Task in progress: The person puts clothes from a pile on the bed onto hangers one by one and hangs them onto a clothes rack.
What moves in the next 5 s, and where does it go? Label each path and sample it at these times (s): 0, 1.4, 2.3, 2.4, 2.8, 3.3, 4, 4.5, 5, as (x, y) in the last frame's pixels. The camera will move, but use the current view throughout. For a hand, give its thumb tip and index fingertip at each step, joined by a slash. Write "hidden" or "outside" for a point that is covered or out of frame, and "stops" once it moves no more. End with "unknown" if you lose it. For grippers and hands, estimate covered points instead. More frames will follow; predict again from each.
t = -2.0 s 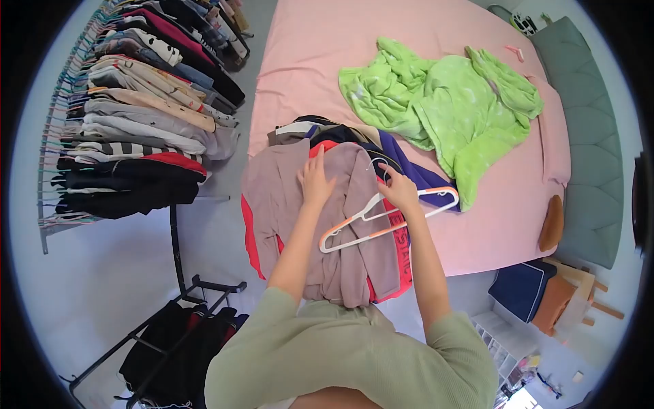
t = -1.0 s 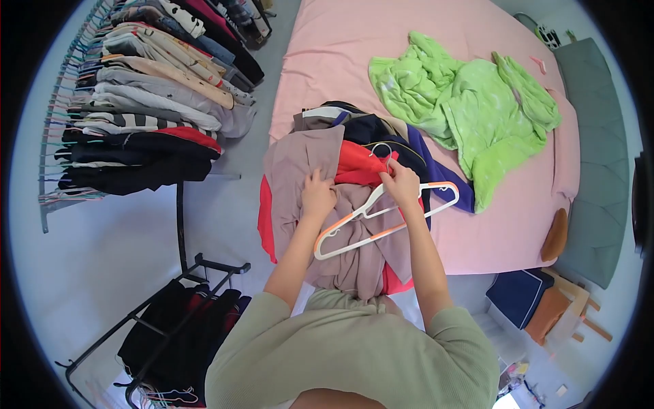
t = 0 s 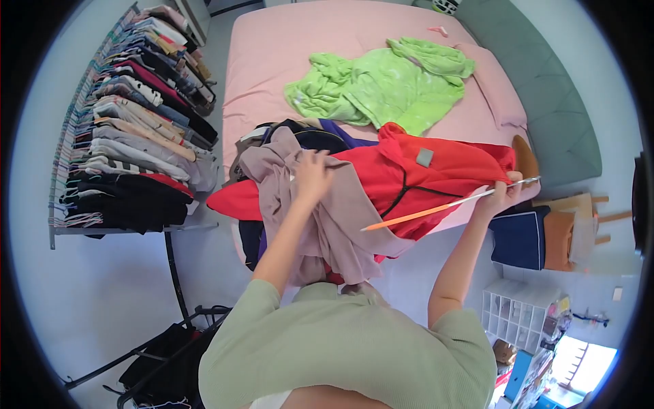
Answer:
red zip jacket: (414, 182) (474, 176) (445, 204) (451, 210) (492, 212) (471, 236) (458, 208) (439, 184) (510, 176)
white and orange hanger: (455, 203) (496, 205) (482, 257) (490, 256) (508, 239) (503, 249) (492, 232) (464, 238) (506, 234)
mauve garment: (322, 210) (411, 274) stops
left hand: (329, 172)/(326, 153) (438, 92)/(444, 92) (485, 178)/(479, 173) (498, 189)/(493, 183) (537, 187)/(538, 179) (501, 166)/(498, 152) (509, 207)/(518, 197) (385, 142)/(386, 126) (489, 51)/(496, 50)
right hand: (498, 174)/(505, 178) (552, 202)/(552, 203) (510, 258)/(498, 263) (518, 255)/(504, 254) (533, 237)/(519, 226) (530, 237)/(512, 243) (508, 209)/(492, 218) (501, 219)/(481, 212) (553, 244)/(540, 237)

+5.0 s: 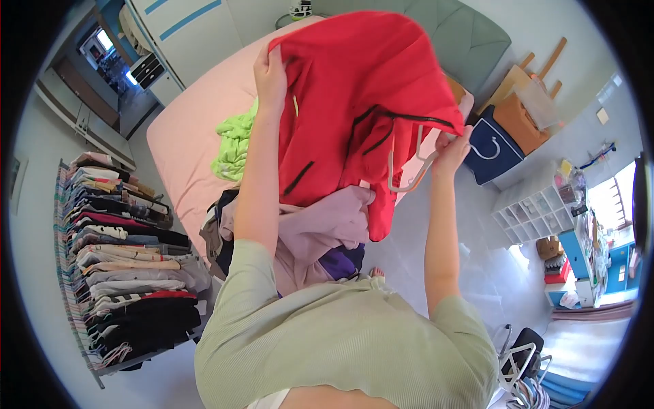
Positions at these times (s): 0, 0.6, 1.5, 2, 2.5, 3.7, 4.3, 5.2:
red zip jacket: (347, 112) (487, 142) (535, 204) (546, 210) (523, 233) (505, 252) (508, 251) (505, 263)
white and orange hanger: (419, 153) (499, 217) (543, 262) (531, 273) (527, 284) (558, 268) (571, 250) (557, 273)
left hand: (274, 45)/(285, 38) (468, 94)/(459, 83) (575, 152)/(577, 147) (570, 160)/(569, 155) (547, 216)/(540, 211) (538, 235)/(533, 237) (542, 219)/(542, 223) (526, 234)/(528, 234)
right hand: (470, 125)/(453, 131) (553, 212)/(542, 204) (551, 256)/(538, 252) (556, 275)/(547, 266) (557, 281)/(543, 272) (519, 289)/(524, 286) (501, 282)/(506, 278) (531, 315)/(542, 304)

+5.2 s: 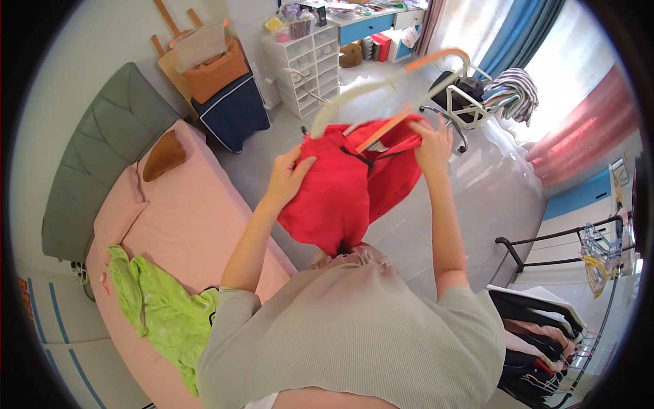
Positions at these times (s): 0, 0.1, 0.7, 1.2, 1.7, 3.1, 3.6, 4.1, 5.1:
red zip jacket: (342, 186) (349, 184) (366, 180) (362, 192) (351, 185) (357, 196) (348, 197) (359, 185) (494, 182)
white and orange hanger: (378, 104) (383, 122) (386, 144) (384, 163) (378, 160) (369, 167) (352, 169) (376, 154) (527, 164)
left hand: (309, 155)/(311, 148) (320, 167)/(321, 158) (342, 193)/(346, 177) (349, 183)/(361, 183) (337, 175)/(339, 168) (357, 177)/(355, 179) (364, 168)/(351, 178) (379, 139)/(371, 144) (445, 144)/(431, 135)
right hand: (422, 139)/(413, 121) (427, 126)/(419, 104) (455, 119)/(433, 103) (424, 122)/(419, 126) (424, 126)/(412, 132) (423, 143)/(410, 122) (373, 165)/(354, 145) (392, 153)/(398, 152) (544, 179)/(545, 181)

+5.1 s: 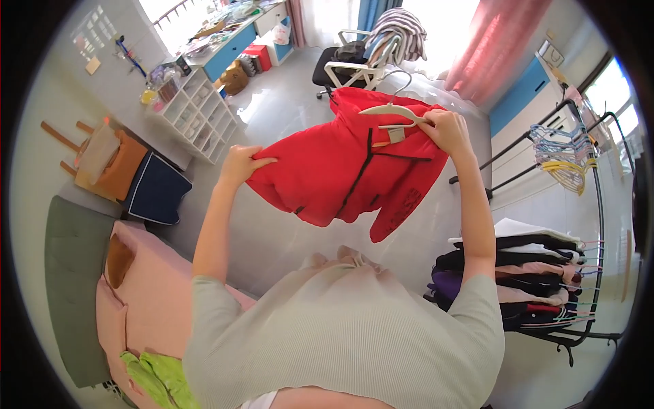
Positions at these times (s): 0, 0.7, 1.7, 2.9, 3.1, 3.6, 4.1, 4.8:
red zip jacket: (349, 166) (397, 169) (383, 127) (464, 154) (474, 159) (493, 162) (500, 157) (496, 140)
white and orange hanger: (390, 118) (411, 138) (408, 112) (511, 140) (512, 157) (517, 146) (527, 154) (523, 137)
left hand: (274, 159)/(258, 158) (353, 159)/(345, 156) (364, 117)/(353, 116) (431, 95)/(426, 98) (437, 79)/(427, 85) (495, 143)/(490, 120) (508, 151)/(501, 147) (498, 115)/(492, 106)
right hand: (421, 122)/(427, 122) (445, 134)/(450, 134) (440, 102)/(441, 98) (520, 145)/(522, 148) (519, 162)/(518, 165) (523, 154)/(519, 158) (526, 149)/(522, 151) (526, 135)/(523, 142)

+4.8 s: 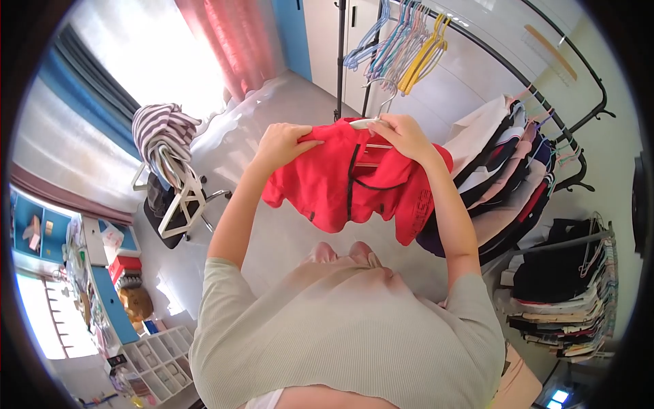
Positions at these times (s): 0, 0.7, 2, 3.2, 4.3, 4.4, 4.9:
red zip jacket: (349, 179) (349, 185) (429, 169) (411, 146) (445, 125) (451, 125) (453, 137)
white and orange hanger: (370, 131) (364, 145) (432, 110) (434, 101) (464, 74) (471, 77) (495, 95)
left hand: (318, 143)/(299, 142) (315, 142)/(324, 126) (427, 143)/(426, 134) (408, 95)/(416, 82) (453, 84)/(459, 78) (461, 87)/(467, 81) (492, 107)/(494, 100)
right hand: (371, 128)/(375, 133) (400, 171)/(398, 154) (407, 153)/(423, 139) (474, 77)/(468, 78) (453, 97)/(474, 90) (452, 102)/(475, 91) (473, 120)/(499, 109)

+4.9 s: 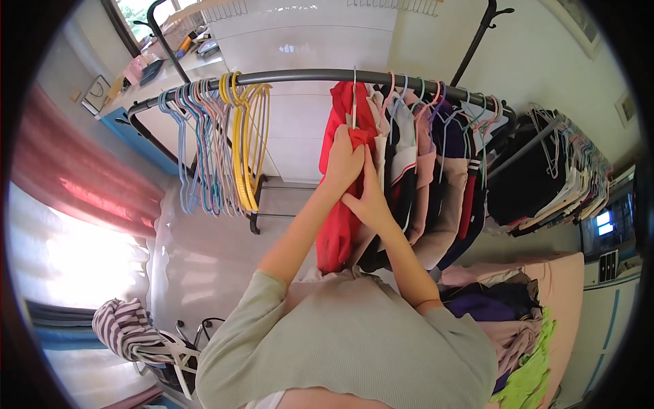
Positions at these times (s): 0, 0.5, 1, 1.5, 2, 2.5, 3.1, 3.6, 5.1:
red zip jacket: (340, 174) (347, 164) (354, 165) (338, 185) stops
thin pale pink hanger: hidden hidden hidden hidden (222, 146) (218, 150) (232, 214) (311, 317) (490, 391)
left hand: (357, 146)/(354, 132) (369, 150)/(365, 135) (293, 158)/(297, 146) (207, 170)/(219, 158) (212, 171)/(217, 154) (211, 167)/(213, 146) (222, 165)/(223, 147) (298, 276)/(304, 278) (494, 387)/(500, 391)
right hand: (342, 195)/(367, 148) (352, 185)/(380, 147) (308, 202)/(314, 157) (219, 192)/(216, 161) (223, 174)/(232, 151) (219, 170)/(225, 155) (229, 237)/(233, 216) (349, 352)/(356, 338) (501, 394)/(504, 391)

